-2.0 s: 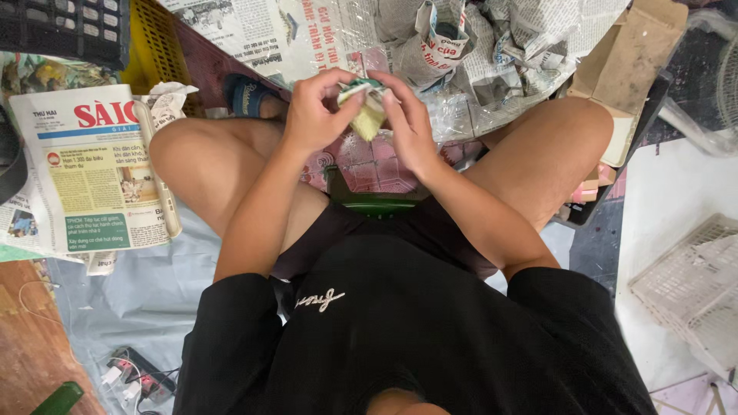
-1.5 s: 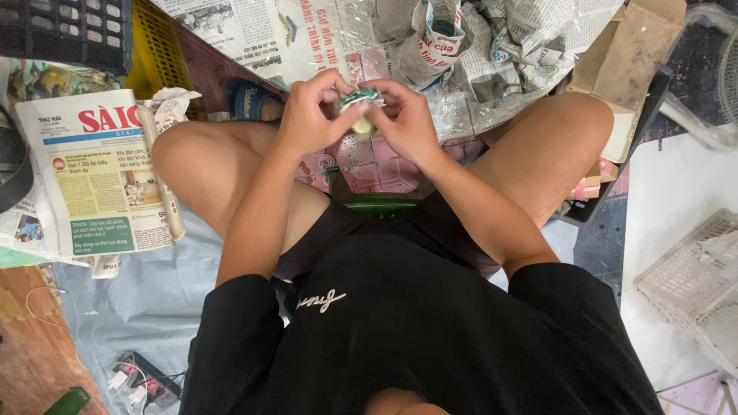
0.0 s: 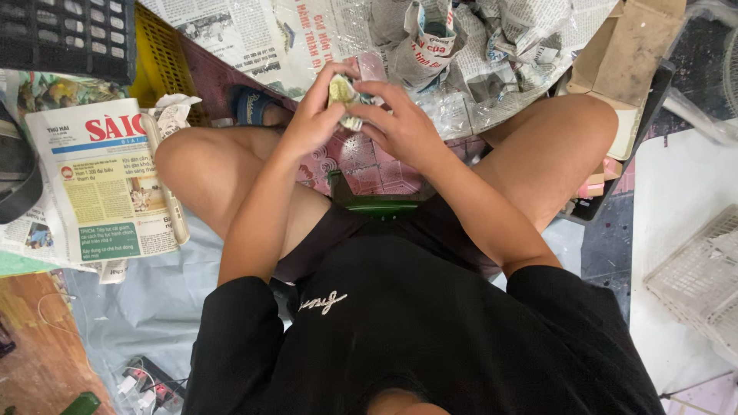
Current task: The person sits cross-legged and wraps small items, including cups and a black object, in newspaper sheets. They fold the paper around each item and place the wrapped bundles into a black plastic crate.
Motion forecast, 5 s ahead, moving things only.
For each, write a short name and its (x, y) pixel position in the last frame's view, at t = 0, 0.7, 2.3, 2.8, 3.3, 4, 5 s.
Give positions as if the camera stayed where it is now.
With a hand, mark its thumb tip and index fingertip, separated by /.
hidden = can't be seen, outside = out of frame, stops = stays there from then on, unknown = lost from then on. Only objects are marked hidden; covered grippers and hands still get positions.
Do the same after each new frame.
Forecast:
yellow-green newspaper-wrapped bundle: (346, 101) (473, 4) outside stops
left hand: (341, 105)/(353, 78) (368, 113)/(371, 91) outside outside outside (369, 127)/(356, 70) (348, 113)/(340, 106)
right hand: (361, 129)/(351, 107) (478, 37)/(489, 10) (231, 226)/(208, 188) (214, 213)/(188, 173) (245, 195)/(231, 154) (386, 134)/(405, 112) (366, 143)/(376, 114)

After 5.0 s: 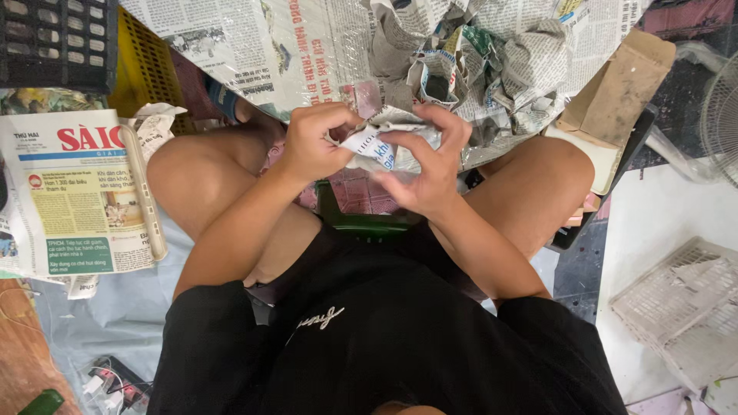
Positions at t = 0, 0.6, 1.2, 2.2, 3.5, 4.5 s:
newspaper sheet with red masthead: (378, 145) (391, 135) (375, 128) (396, 131) (319, 90) (320, 96)
left hand: (363, 137)/(357, 131) (361, 135)/(347, 131) (358, 111)/(340, 93) (320, 129)/(329, 119) (262, 68)/(238, 40) (309, 114)/(294, 112)
right hand: (380, 168)/(391, 143) (414, 145)/(423, 138) (400, 153)/(396, 147) (497, 127)/(485, 117) (393, 119)/(383, 113) (395, 118)/(387, 113)

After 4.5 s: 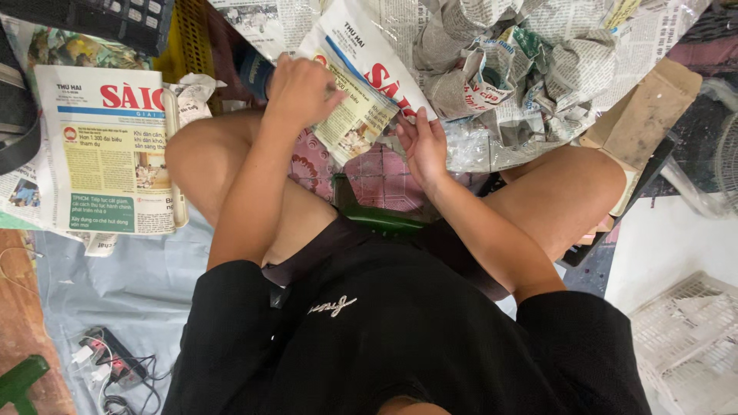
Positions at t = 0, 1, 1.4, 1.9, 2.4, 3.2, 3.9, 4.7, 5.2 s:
newspaper sheet with red masthead: (355, 81) (361, 81) (354, 69) (359, 76) (357, 89) (367, 84) (346, 74) (351, 57) (365, 66)
blue ceramic cup: hidden hidden hidden hidden outside outside (350, 75) (347, 62) (351, 69)
left hand: (343, 98)/(328, 93) (330, 76)/(318, 49) (370, 86)/(347, 29) (379, 111)/(373, 44) (377, 122)/(372, 62) (379, 97)/(378, 50) (279, 40)/(237, 4) (297, 32)/(288, 24) (353, 87)/(347, 71)
right hand: (424, 111)/(415, 106) (425, 110)/(417, 106) (417, 123)/(420, 116) outside outside unknown

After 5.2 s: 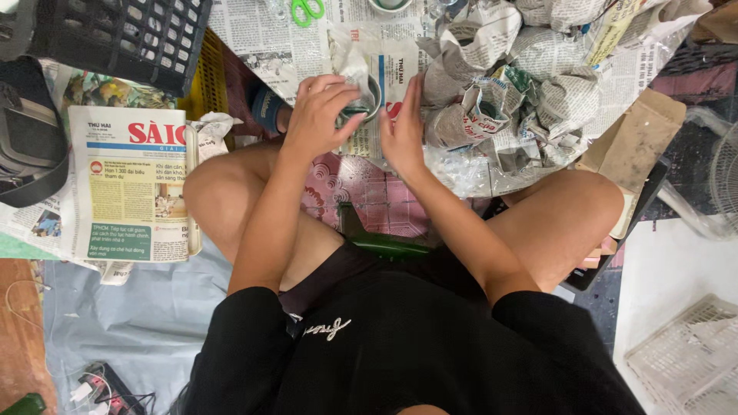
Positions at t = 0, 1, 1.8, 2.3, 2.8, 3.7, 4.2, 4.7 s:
newspaper sheet with red masthead: (371, 98) (375, 110) (360, 101) (363, 96) (364, 98) (375, 113) (369, 116) (366, 116)
blue ceramic cup: (359, 100) (354, 116) (346, 105) (354, 103) (357, 103) (365, 107) (360, 110) (358, 110)
left hand: (361, 116)/(356, 102) (350, 99)/(353, 83) (345, 84)/(343, 73) (345, 87)/(351, 70) (346, 82)/(345, 61) (351, 83)/(364, 65) (345, 84)/(361, 70) (340, 85)/(358, 71)
right hand: (383, 112)/(415, 79) (387, 128)/(416, 101) (385, 97)/(388, 95) (370, 65)/(394, 46) (368, 82)/(370, 57) (407, 150)/(412, 136) (407, 114)/(404, 116) (406, 107)/(403, 102)

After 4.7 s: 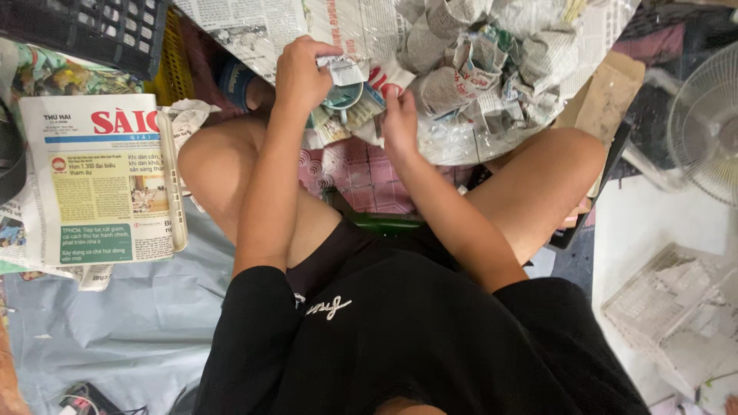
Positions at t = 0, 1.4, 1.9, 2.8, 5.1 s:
newspaper sheet with red masthead: (349, 98) (335, 102) (332, 97) (346, 101) (398, 82)
blue ceramic cup: (343, 91) (327, 100) (327, 95) hidden hidden
left hand: (323, 66)/(340, 50) (321, 127)/(305, 107) (323, 122)/(321, 127) (334, 109)/(335, 100) unknown
right hand: (389, 86)/(385, 82) (354, 143)/(349, 97) (351, 139)/(347, 94) (351, 131)/(350, 81) (320, 178)/(322, 136)

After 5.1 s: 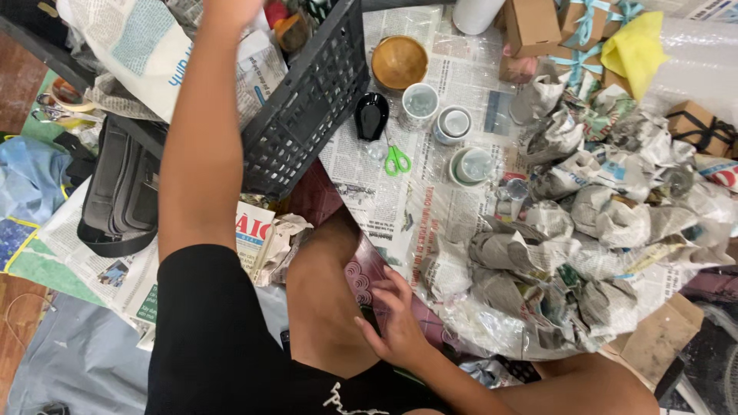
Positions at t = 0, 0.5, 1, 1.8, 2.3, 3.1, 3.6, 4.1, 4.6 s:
newspaper sheet with blue lettering: hidden (419, 302) (438, 326) (451, 309) (444, 299) (442, 282) (451, 270) (452, 296) (447, 290)
right hand: (361, 319)/(378, 290) (423, 350)/(451, 298) (439, 335)/(455, 303) (460, 316)/(474, 294) (466, 327)/(490, 295) (463, 328)/(466, 334) (449, 330)/(445, 306) (438, 332)/(433, 304) (469, 309)/(468, 287)

